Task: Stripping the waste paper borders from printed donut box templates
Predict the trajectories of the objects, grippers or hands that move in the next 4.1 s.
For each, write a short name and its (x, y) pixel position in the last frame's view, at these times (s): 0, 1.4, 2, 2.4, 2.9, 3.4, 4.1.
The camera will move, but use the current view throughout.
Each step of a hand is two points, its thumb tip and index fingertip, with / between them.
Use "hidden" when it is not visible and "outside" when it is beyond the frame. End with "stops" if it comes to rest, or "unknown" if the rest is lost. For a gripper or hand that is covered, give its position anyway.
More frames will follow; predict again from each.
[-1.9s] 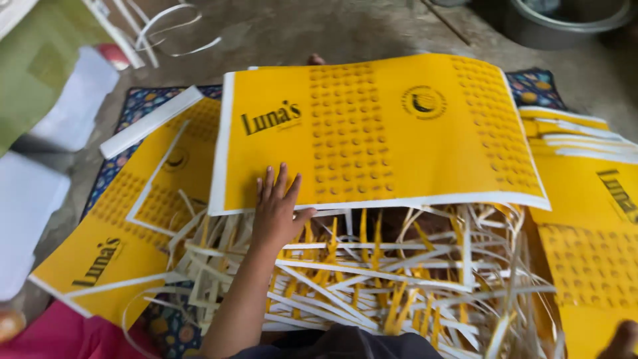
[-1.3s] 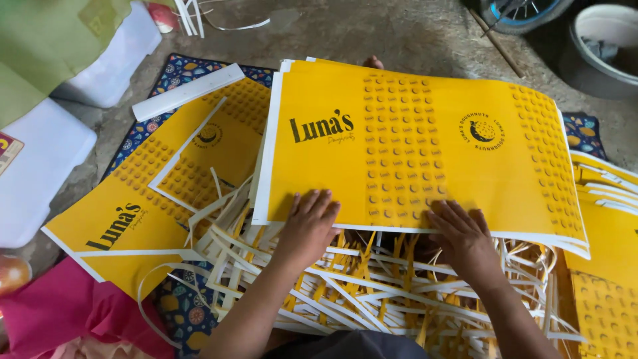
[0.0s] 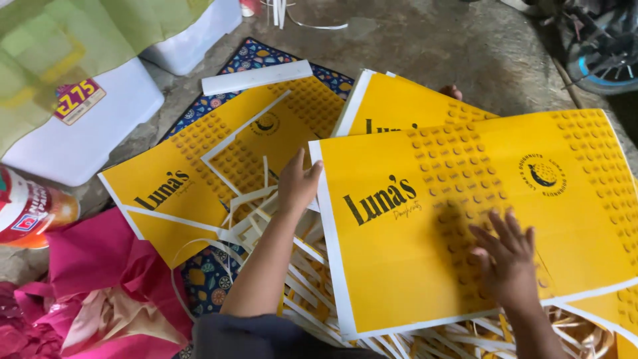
yellow donut box template: (478, 217) (490, 222) (503, 229) (507, 230) (505, 230) (504, 230) (516, 248)
long white paper border strip: (344, 309) (344, 309) (330, 288) (321, 284) (331, 286) (332, 288) (326, 286)
left hand: (320, 160)/(301, 148) (326, 217)/(328, 227) (333, 257)/(328, 272) (325, 253)/(319, 267) (342, 304)/(320, 266) (337, 304)/(328, 277) (325, 304)/(302, 270)
right hand: (478, 250)/(473, 230) (403, 207)/(409, 183) (409, 202)/(417, 181) (412, 199)/(423, 182) (419, 201)/(423, 181) (419, 201)/(423, 181) (463, 205)/(457, 195)

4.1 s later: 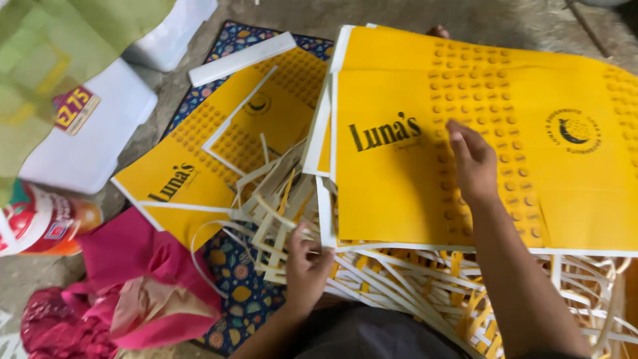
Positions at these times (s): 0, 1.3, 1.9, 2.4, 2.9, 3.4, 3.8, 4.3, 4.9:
yellow donut box template: (503, 158) (503, 163) (502, 182) (499, 189) (500, 190) (501, 187) (460, 175) (452, 176) (434, 158)
long white paper border strip: (327, 229) (465, 248) (516, 285) (494, 290) (492, 291) (500, 294) (532, 331) (513, 323) (515, 355)
left hand: (333, 251)/(307, 224) (432, 161)/(421, 130) (414, 158)/(419, 134) (524, 173)/(509, 133) (520, 173)/(505, 133) (521, 173)/(507, 133) (471, 157)/(468, 120) (563, 187)/(537, 144) (520, 176)/(514, 134)
right hand: (454, 135)/(449, 128) (468, 248)/(445, 256) (526, 274)/(504, 276) (489, 280)/(471, 285) (488, 282)/(470, 278) (498, 292)/(469, 293) (538, 322)/(510, 328) (504, 311)/(495, 333) outside/(528, 354)

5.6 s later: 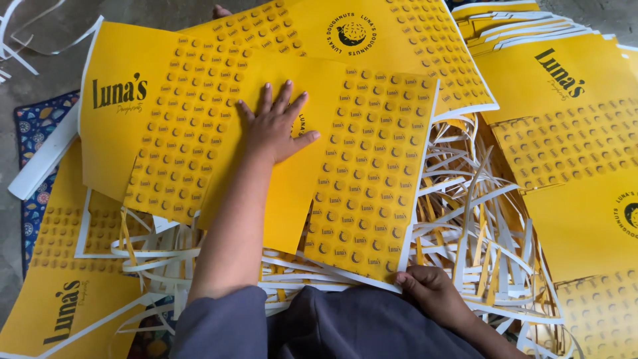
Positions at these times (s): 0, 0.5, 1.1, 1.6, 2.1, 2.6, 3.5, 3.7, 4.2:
yellow donut box template: (244, 155) (250, 152) (249, 152) (251, 149) (251, 148) (249, 147) stops
long white paper border strip: (401, 279) (400, 282) (405, 269) (404, 269) (405, 269) (404, 260) (405, 262) (405, 263) (408, 268)
right hand: (399, 276)/(413, 296) (398, 280)/(410, 299) (399, 250)/(395, 266) (397, 251)/(391, 271) (398, 251)/(393, 266) (402, 239)/(402, 245) (397, 248)/(389, 252) (395, 251)/(395, 261) (399, 254)/(396, 263)

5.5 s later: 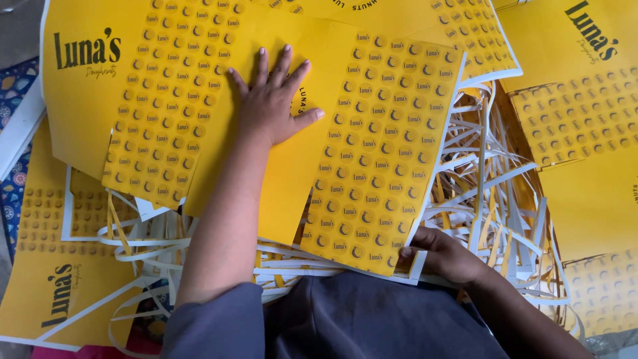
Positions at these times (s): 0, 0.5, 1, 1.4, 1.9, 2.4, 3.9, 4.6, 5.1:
yellow donut box template: (237, 122) (237, 122) (238, 121) (241, 123) (242, 122) (239, 114) (229, 110) (224, 105) (223, 103)
long white paper border strip: (416, 259) (418, 262) (421, 261) (422, 247) (419, 240) (422, 220) (401, 201) (419, 187) (459, 169)
left hand: (322, 110)/(306, 59) (322, 110)/(306, 60) (323, 110)/(307, 60) (395, 129)/(382, 80) (393, 130)/(378, 88) (389, 132)/(378, 89) (365, 154)/(367, 110) stops
right hand: (400, 254)/(381, 243) (405, 254)/(386, 243) (406, 255)/(387, 236) (425, 227)/(412, 221) (410, 223)/(415, 225) (417, 224)/(418, 227) (420, 169)/(415, 176) (428, 171)/(418, 176) (463, 138)/(460, 142)

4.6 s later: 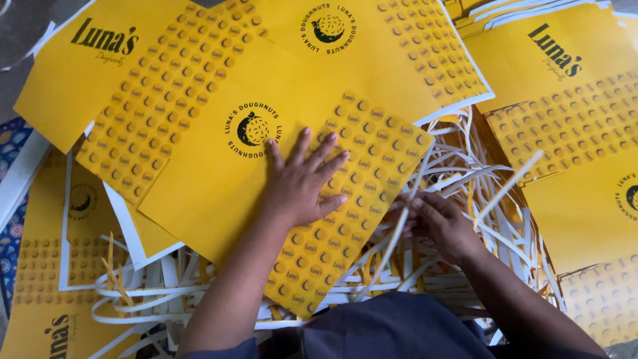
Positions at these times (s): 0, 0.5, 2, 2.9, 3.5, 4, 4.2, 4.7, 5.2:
yellow donut box template: (214, 145) (214, 142) outside (466, 189) stops
yellow donut box template: (334, 60) (334, 60) (334, 60) (334, 60) (279, 112) (263, 98) (256, 101) (250, 108) (240, 109)
long white paper border strip: (405, 214) (442, 194) hidden hidden hidden hidden hidden hidden hidden
left hand: (346, 195)/(346, 153) (346, 194)/(346, 151) (489, 233)/(512, 173) (466, 239)/(483, 205) (253, 220)/(228, 187) (214, 234)/(206, 199) (204, 234)/(201, 199) (193, 240)/(195, 208) (176, 236)/(189, 208)
right hand: (411, 199)/(404, 204) (442, 164)/(440, 168) outside outside (480, 193)/(506, 141) (345, 170)/(321, 144) (343, 166)/(325, 139) (348, 169)/(330, 144) (333, 183)/(315, 146)

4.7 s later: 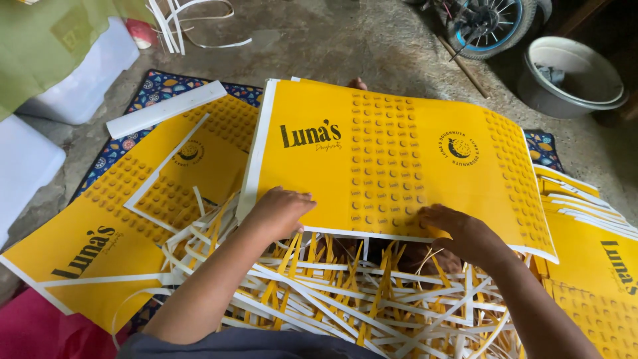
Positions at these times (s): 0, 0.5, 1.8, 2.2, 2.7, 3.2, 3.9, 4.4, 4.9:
yellow donut box template: (404, 165) (404, 162) (374, 193) (349, 184) (362, 197) (373, 197) (377, 193) stops
short white paper strip: hidden hidden hidden (236, 218) (257, 233) (269, 240) (267, 240) (266, 240) (265, 249)
left hand: (302, 227)/(315, 205) (301, 215)/(321, 203) (233, 211)/(216, 188) (238, 222)/(220, 203) (256, 232)/(226, 206) (243, 216)/(253, 222) (243, 217)/(246, 222) (240, 220)/(244, 225) (228, 220)/(229, 225)
right hand: (432, 245)/(426, 219) (424, 247)/(421, 214) (426, 212)/(422, 199) (373, 210)/(361, 183) (323, 193)/(318, 169) (300, 202)/(297, 175) stops

